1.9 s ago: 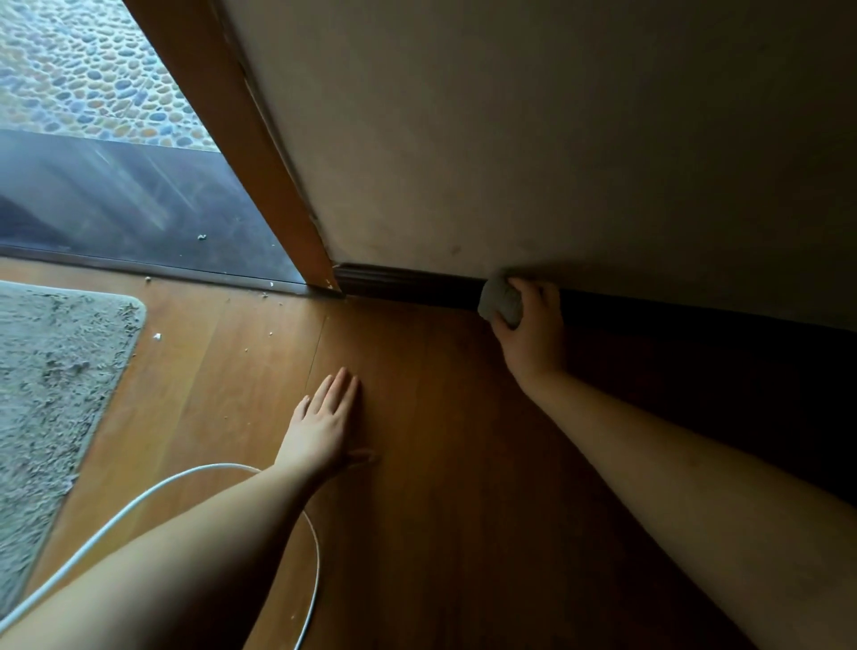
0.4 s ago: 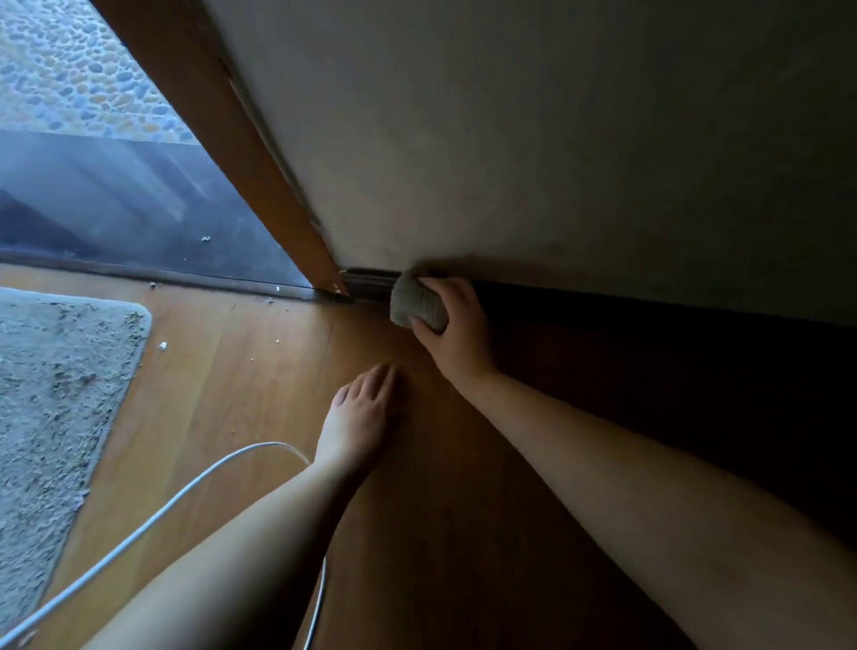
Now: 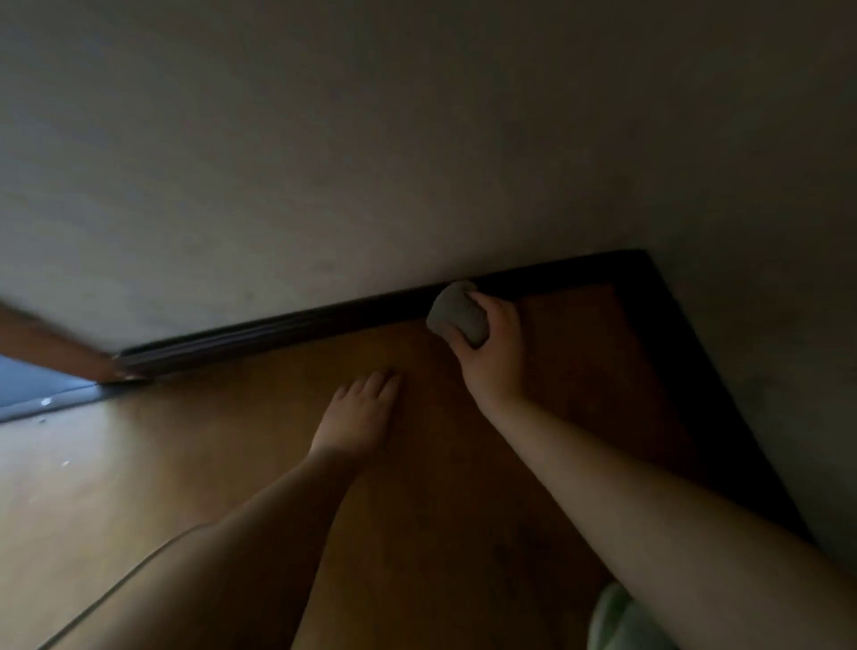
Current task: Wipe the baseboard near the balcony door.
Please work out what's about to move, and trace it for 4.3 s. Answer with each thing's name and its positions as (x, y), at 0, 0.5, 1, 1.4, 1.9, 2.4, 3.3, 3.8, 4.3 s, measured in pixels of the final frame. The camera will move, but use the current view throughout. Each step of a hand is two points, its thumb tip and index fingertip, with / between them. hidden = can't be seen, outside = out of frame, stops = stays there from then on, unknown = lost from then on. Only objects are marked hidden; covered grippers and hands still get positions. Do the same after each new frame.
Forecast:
gray knitted rag: (457, 312) (656, 354) (609, 302) (600, 290) (635, 348) (612, 317) (686, 396) (653, 392) (696, 462)
left hand: (399, 410)/(402, 365) (524, 477)/(532, 377) (528, 477)/(542, 375) stops
right hand: (446, 325)/(466, 294) (640, 360)/(680, 339) (597, 314)/(626, 296) (594, 298)/(617, 293) (629, 355)/(649, 354) (601, 324)/(628, 319) (677, 400)/(700, 396) (644, 399)/(670, 391) (689, 470)/(712, 471)

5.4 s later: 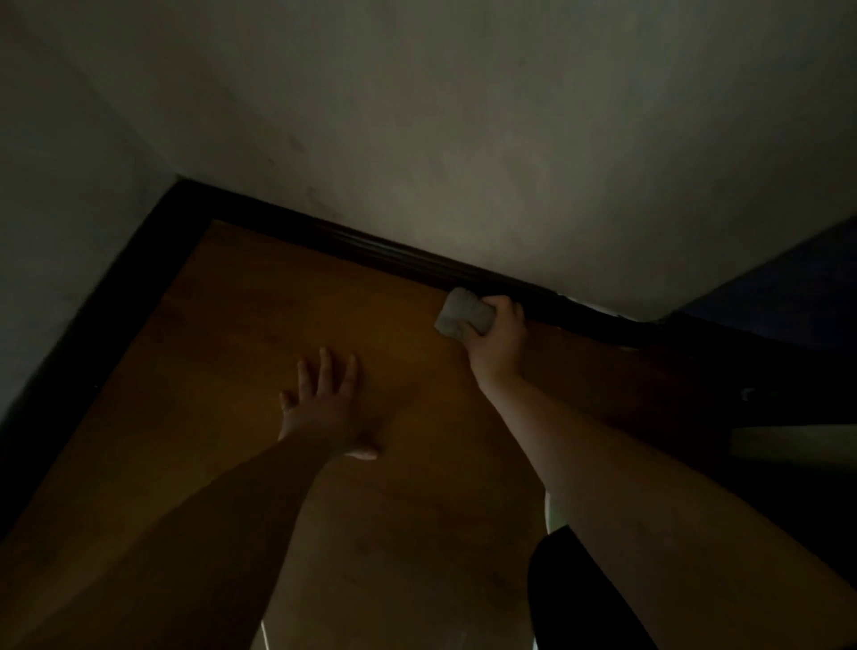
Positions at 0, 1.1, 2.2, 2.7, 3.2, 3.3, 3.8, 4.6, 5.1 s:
gray knitted rag: (463, 314) (548, 342) (527, 322) (653, 355) (509, 341) (472, 319) (353, 290) (191, 224) (202, 218)
left hand: (378, 455)/(351, 352) (420, 463)/(410, 373) (421, 464)/(410, 372) (422, 462)/(410, 372) (375, 439)/(375, 359) (356, 432)/(351, 349) (303, 441)/(241, 358) (308, 446)/(244, 362) (305, 449)/(242, 362)
right hand: (462, 326)/(478, 309) (549, 349)/(564, 333) (525, 330)/(549, 315) (648, 357)/(681, 349) (504, 349)/(528, 328) (467, 327)/(488, 306) (350, 300)/(368, 273) (195, 236)/(201, 209) (199, 221)/(223, 206)

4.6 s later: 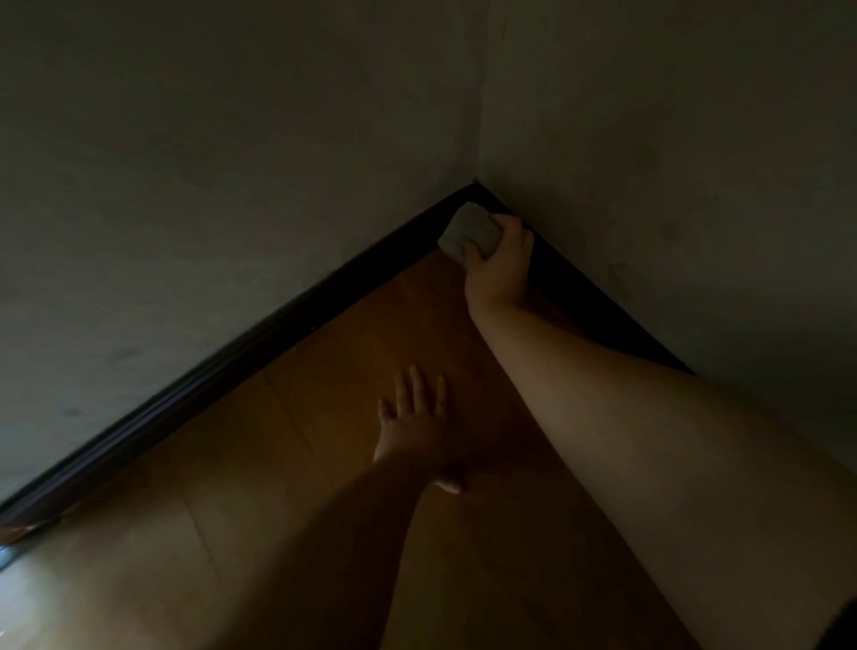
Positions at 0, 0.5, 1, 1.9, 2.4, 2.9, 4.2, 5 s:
gray knitted rag: (470, 232) (474, 226) (540, 285) (579, 309) (598, 353) (674, 398) outside (723, 431)
left hand: (455, 489)/(437, 374) (452, 491)/(436, 374) (453, 489)/(437, 373) (453, 486)/(442, 367) (540, 551)/(553, 449) (540, 540)/(553, 444) (637, 626)/(667, 528) (553, 519)/(571, 410)
right hand: (468, 245)/(486, 222) (472, 229)/(497, 222) (539, 292)/(563, 283) (576, 320)/(600, 305) (596, 365)/(623, 346) (670, 408)/(700, 395) outside (718, 448)/(754, 424)

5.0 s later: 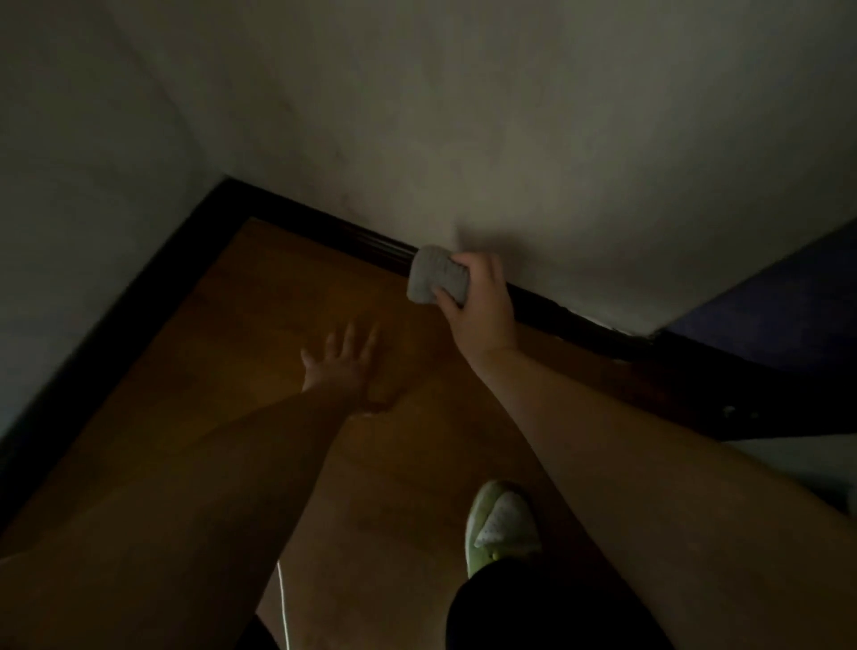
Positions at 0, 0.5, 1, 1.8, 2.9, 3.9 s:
gray knitted rag: (437, 276) (323, 259) (264, 211) (260, 206) (378, 249) (531, 309)
left hand: (393, 406)/(373, 321) (331, 399)/(274, 338) (331, 401)/(273, 340) (331, 400)/(272, 340) (330, 397)/(274, 337) (440, 425)/(433, 368)
right hand: (438, 289)/(452, 263) (324, 267)/(332, 237) (273, 228)/(273, 194) (270, 219)/(268, 187) (381, 261)/(387, 232) (531, 319)/(543, 295)

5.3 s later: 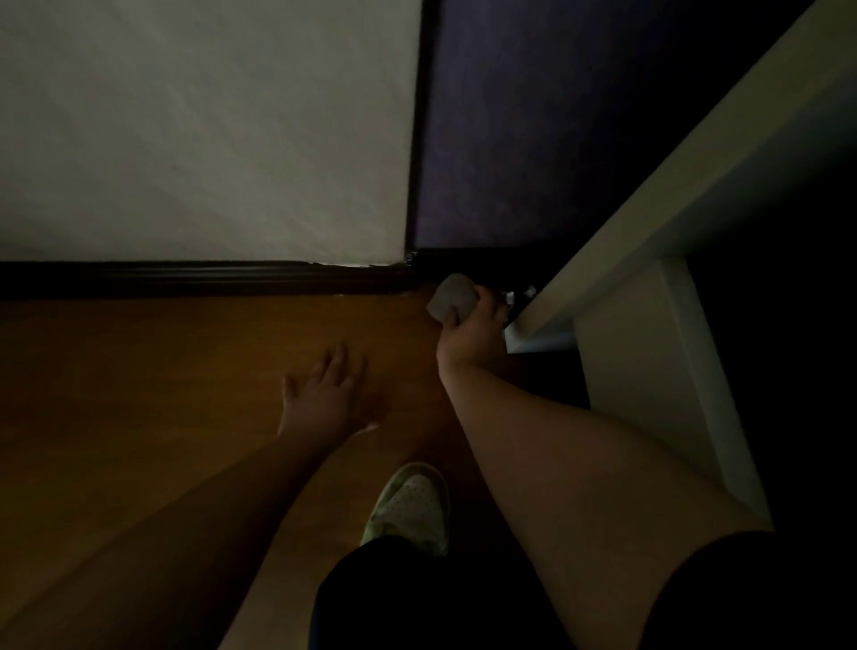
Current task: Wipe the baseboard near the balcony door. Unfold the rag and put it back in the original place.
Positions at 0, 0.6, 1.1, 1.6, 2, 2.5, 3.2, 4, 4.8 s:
gray knitted rag: (453, 299) (455, 288) (435, 291) (462, 274) (443, 283) (421, 259) (344, 191) (457, 147) (320, 281)
left hand: (380, 419)/(362, 350) (381, 420)/(365, 351) (381, 420)/(365, 350) (381, 421)/(366, 350) (381, 423)/(365, 351) (383, 420)/(365, 351) (367, 329)/(363, 280) (257, 201)/(281, 123) (245, 314)/(276, 256)
right hand: (449, 312)/(476, 287) (454, 298)/(481, 277) (430, 305)/(451, 276) (459, 284)/(482, 263) (442, 298)/(461, 266) (408, 273)/(425, 249) (345, 232)/(334, 151) (438, 222)/(422, 28) (303, 328)/(302, 244)

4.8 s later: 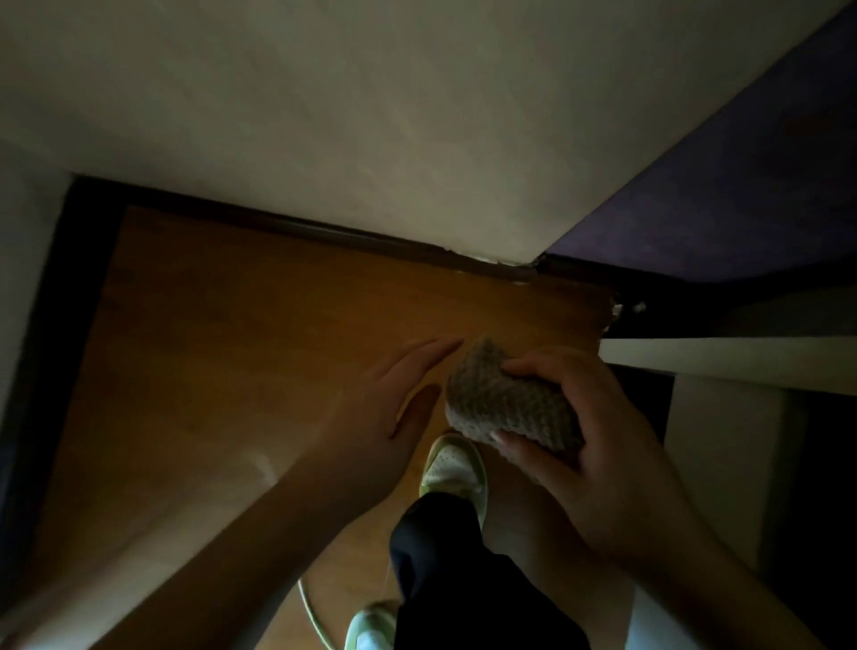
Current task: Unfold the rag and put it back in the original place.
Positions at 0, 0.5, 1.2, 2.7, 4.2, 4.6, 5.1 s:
gray knitted rag: (509, 403) (459, 423) (454, 441) outside hidden hidden hidden
left hand: (436, 379)/(461, 333) (371, 438)/(355, 361) (318, 489)/(301, 382) outside unknown
right hand: (489, 431)/(502, 372) (451, 454)/(462, 388) (450, 467)/(452, 416) outside unknown

